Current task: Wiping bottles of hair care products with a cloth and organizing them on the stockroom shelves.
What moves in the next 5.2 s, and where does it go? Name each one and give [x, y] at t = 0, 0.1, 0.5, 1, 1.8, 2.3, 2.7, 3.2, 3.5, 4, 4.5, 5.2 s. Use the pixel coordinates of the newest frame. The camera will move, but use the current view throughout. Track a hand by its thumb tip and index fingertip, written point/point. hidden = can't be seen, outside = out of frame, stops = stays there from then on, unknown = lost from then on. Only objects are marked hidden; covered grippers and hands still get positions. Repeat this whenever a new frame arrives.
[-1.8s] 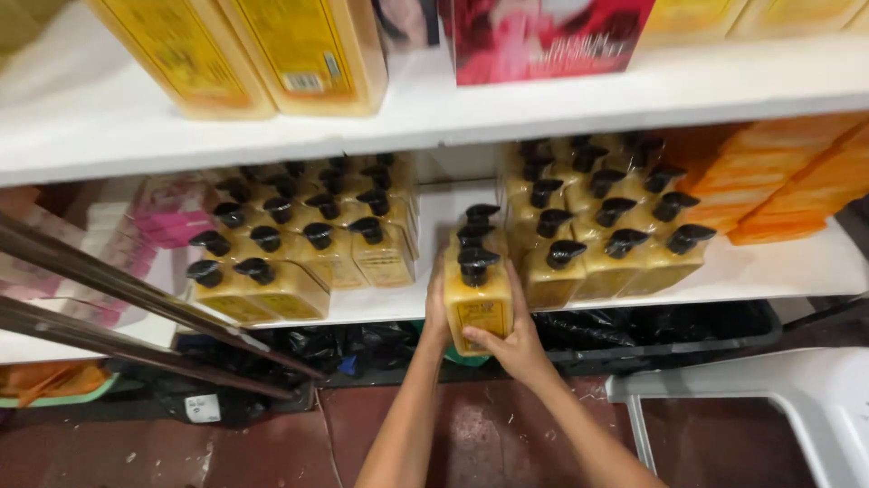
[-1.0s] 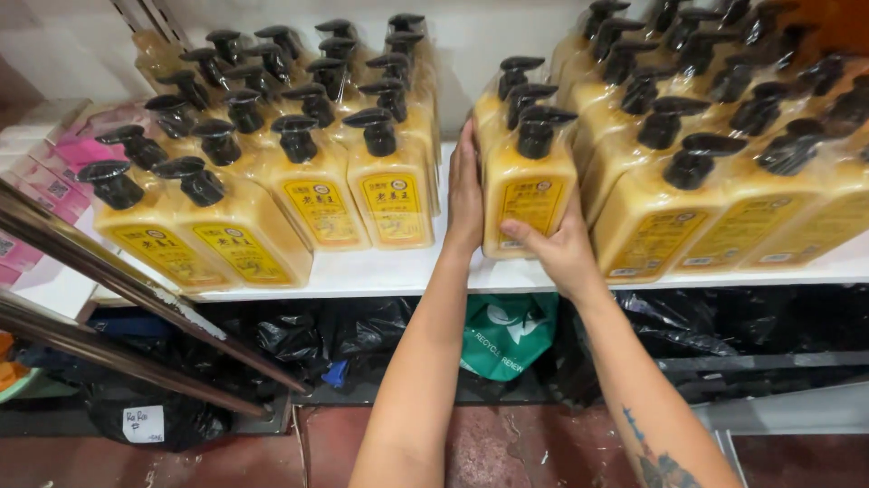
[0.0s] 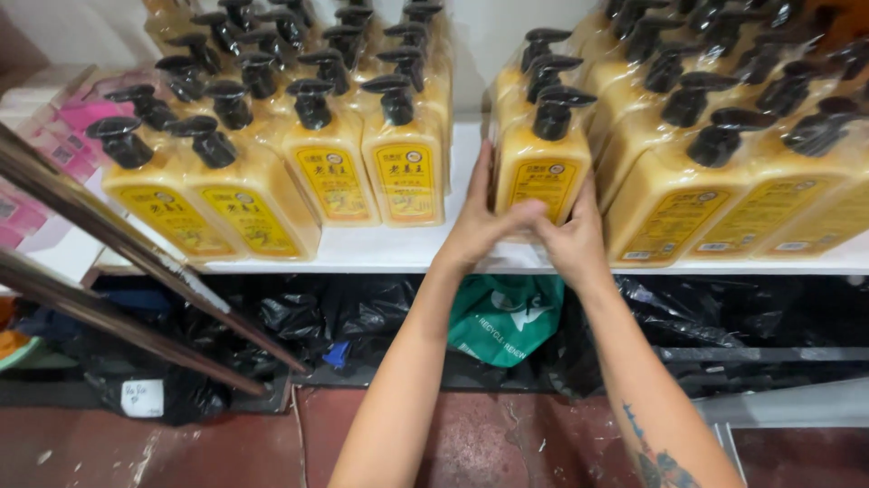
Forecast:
bunch of three yellow pump bottles: [540, 152] [540, 150] [543, 140] [545, 134] [541, 107] [544, 106] [539, 104] [522, 94] [586, 76] stops
left hand: [529, 196]/[488, 141] [556, 223]/[485, 140] [552, 188]/[500, 115] [555, 164]/[492, 107] [541, 154]/[491, 100] [535, 163]/[498, 101] [537, 161]/[500, 102] [483, 209]/[473, 170] [488, 254]/[483, 208] unknown
right hand: [516, 211]/[560, 154] [520, 220]/[569, 151] [520, 210]/[567, 137] [531, 208]/[578, 152] [537, 198]/[560, 137] [542, 191]/[555, 138] [537, 194]/[547, 141] [511, 184]/[528, 135] [505, 247]/[506, 191] unknown

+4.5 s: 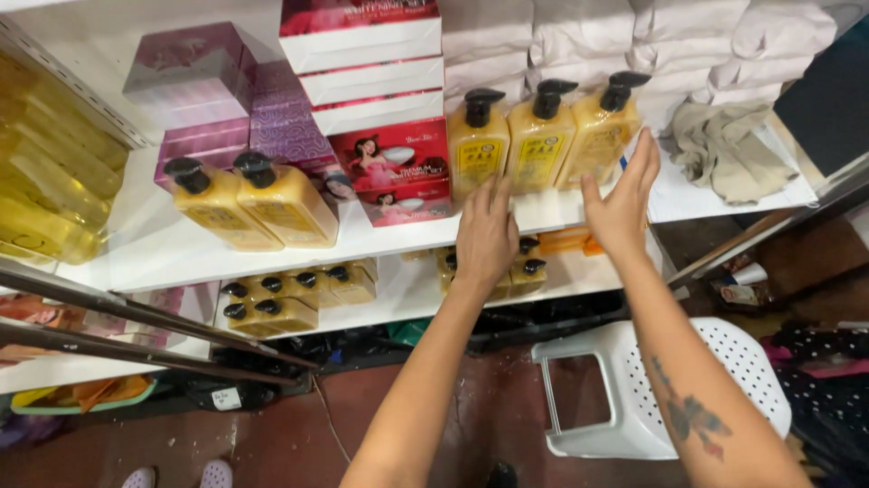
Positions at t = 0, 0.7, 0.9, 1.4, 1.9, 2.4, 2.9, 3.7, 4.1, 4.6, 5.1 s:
yellow pump bottle: [599, 136] [601, 144] [609, 153] [571, 190] [490, 183] [487, 181] [485, 182] [480, 164] [480, 164] [484, 169] [526, 176]
yellow pump bottle: [539, 142] [539, 142] [539, 142] [539, 142] [539, 142] [539, 142] [547, 158] [487, 213] [491, 210] [495, 213] [535, 219]
yellow pump bottle: [478, 149] [478, 149] [478, 149] [478, 149] [478, 149] [478, 149] [478, 149] [478, 149] [478, 149] [463, 127] [507, 134]
left hand: [507, 216]/[505, 176] [507, 234]/[513, 174] [508, 232]/[505, 172] [560, 255]/[506, 185] [487, 226]/[439, 198] [486, 219]/[453, 218] [484, 220]/[450, 218] [480, 243]/[449, 210] [487, 237]/[447, 202] [488, 239]/[446, 195] [527, 242]/[490, 188]
right hand: [588, 177]/[648, 129] [604, 161]/[645, 126] [612, 170]/[645, 127] [581, 208]/[597, 154] [497, 202]/[518, 166] [544, 164]/[590, 132] [541, 175]/[575, 141] [490, 234]/[512, 183] [554, 174]/[533, 161] [540, 114]/[503, 121] [565, 102]/[532, 121]

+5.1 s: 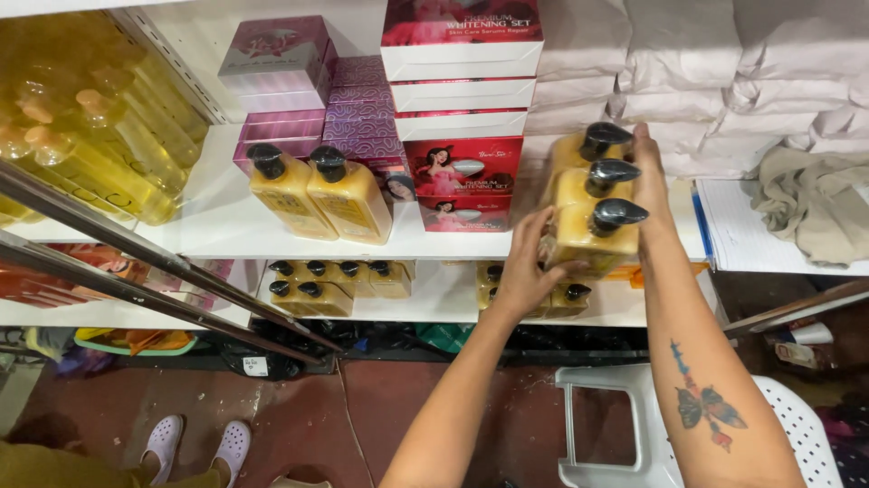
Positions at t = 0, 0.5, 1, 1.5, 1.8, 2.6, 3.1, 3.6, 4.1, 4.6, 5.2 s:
yellow pump bottle: [592, 197] [607, 189] [597, 185] [555, 311] [496, 329] [435, 295] [428, 279] [429, 281] [440, 281] [443, 278] [455, 263]
yellow pump bottle: [595, 241] [616, 233] [600, 231] [557, 362] [499, 372] [436, 321] [432, 302] [434, 300] [445, 297] [453, 295] [465, 285]
yellow pump bottle: [587, 157] [600, 149] [600, 151] [545, 281] [473, 305] [419, 298] [413, 292] [413, 295] [426, 291] [432, 284] [446, 259]
left hand: [583, 264]/[553, 204] [602, 263]/[542, 177] [598, 271]/[553, 177] [557, 393]/[498, 283] [499, 408]/[445, 306] [437, 339]/[419, 290] [430, 320]/[415, 276] [437, 312]/[418, 277] [421, 301]/[429, 276] [415, 293]/[433, 274] [425, 250]/[443, 236]
right hand: [646, 126]/[605, 140] [675, 209]/[624, 193] [653, 198]/[607, 188] [618, 336]/[576, 306] [550, 352]/[520, 323] [459, 314]/[447, 296] [451, 305]/[440, 283] [433, 315]/[443, 308] [419, 319]/[413, 310] [427, 314]/[422, 307] [426, 314]/[426, 301]

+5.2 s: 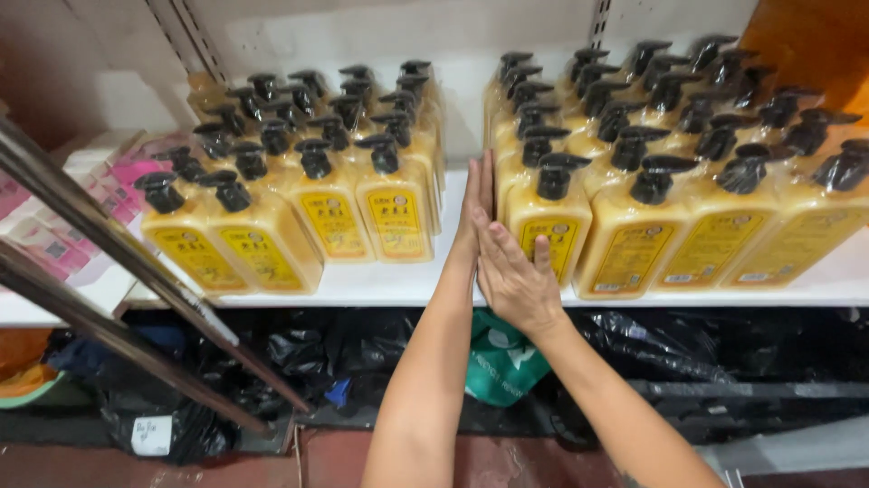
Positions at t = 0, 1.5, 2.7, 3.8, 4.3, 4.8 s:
bunch of three yellow pump bottles: [398, 192] [398, 192] [409, 193] [428, 234] [430, 232] [423, 229]
left hand: [467, 167]/[498, 152] [432, 235]/[433, 217] [387, 245]/[357, 216] [438, 283]/[366, 203] [432, 284]/[368, 204] [423, 279]/[371, 206]
right hand: [480, 257]/[482, 218] [475, 193]/[471, 168] [397, 219]/[439, 161] [426, 265]/[435, 214] [451, 181]/[467, 147] [430, 172]/[436, 147]

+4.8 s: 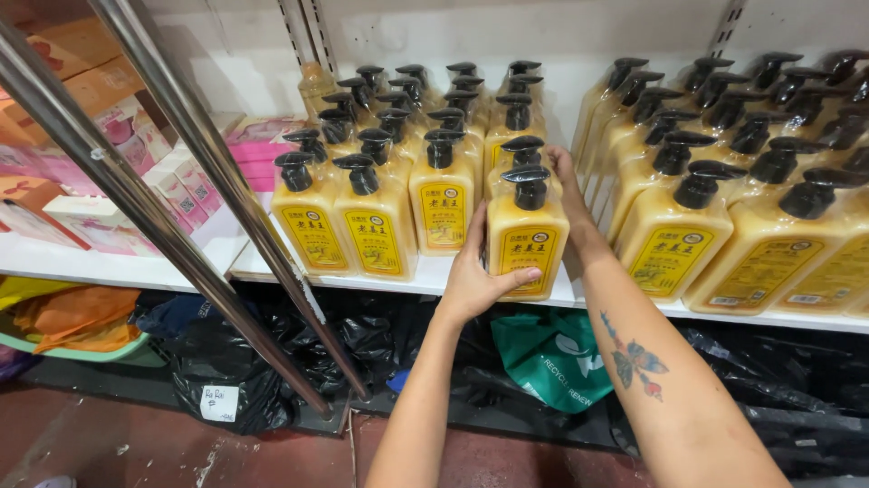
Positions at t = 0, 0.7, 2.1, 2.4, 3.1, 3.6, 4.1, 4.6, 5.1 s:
bunch of three yellow pump bottles: [524, 228] [524, 228] outside outside hidden hidden hidden hidden hidden
left hand: [537, 275]/[484, 201] [532, 275]/[483, 197] outside unknown
right hand: [531, 173]/[539, 149] [596, 190]/[555, 178] outside unknown

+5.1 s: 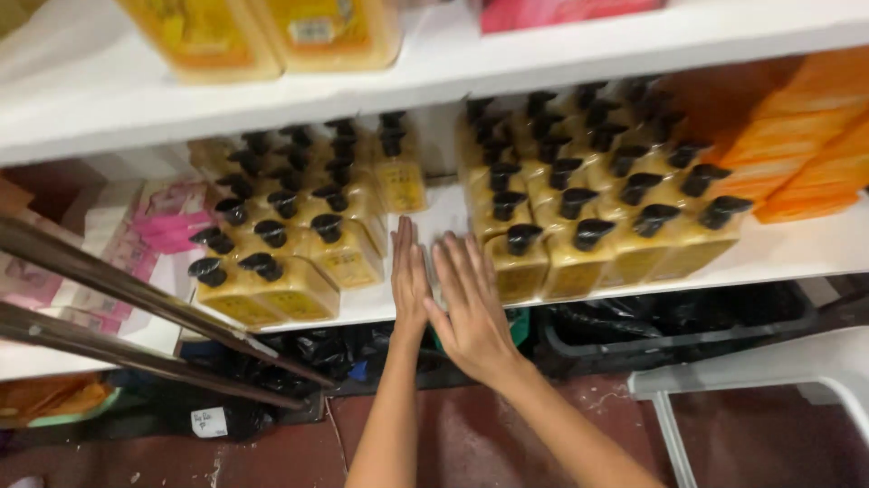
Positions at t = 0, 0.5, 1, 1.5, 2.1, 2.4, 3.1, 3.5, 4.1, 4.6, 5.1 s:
yellow pump bottle: [401, 176] [401, 176] [399, 178] [396, 179] [398, 198] [415, 239] [429, 306] [423, 329] hidden hidden hidden
yellow pump bottle: [394, 130] [394, 130] [394, 130] [394, 130] [408, 148] [415, 175] [415, 239] [399, 257] outside hidden hidden
left hand: [415, 247]/[408, 220] [400, 231]/[389, 208] [395, 229]/[384, 210] [389, 231]/[380, 207] [382, 229]/[372, 204] [370, 226]/[384, 201] [379, 275]/[415, 252] [359, 290]/[400, 268] outside unknown
right hand: [428, 300]/[443, 243] [409, 236]/[440, 203] [401, 199]/[433, 169] [386, 197]/[405, 169] [391, 212]/[438, 175] [400, 258]/[440, 212] [426, 331]/[447, 287] [428, 349]/[458, 279] unknown

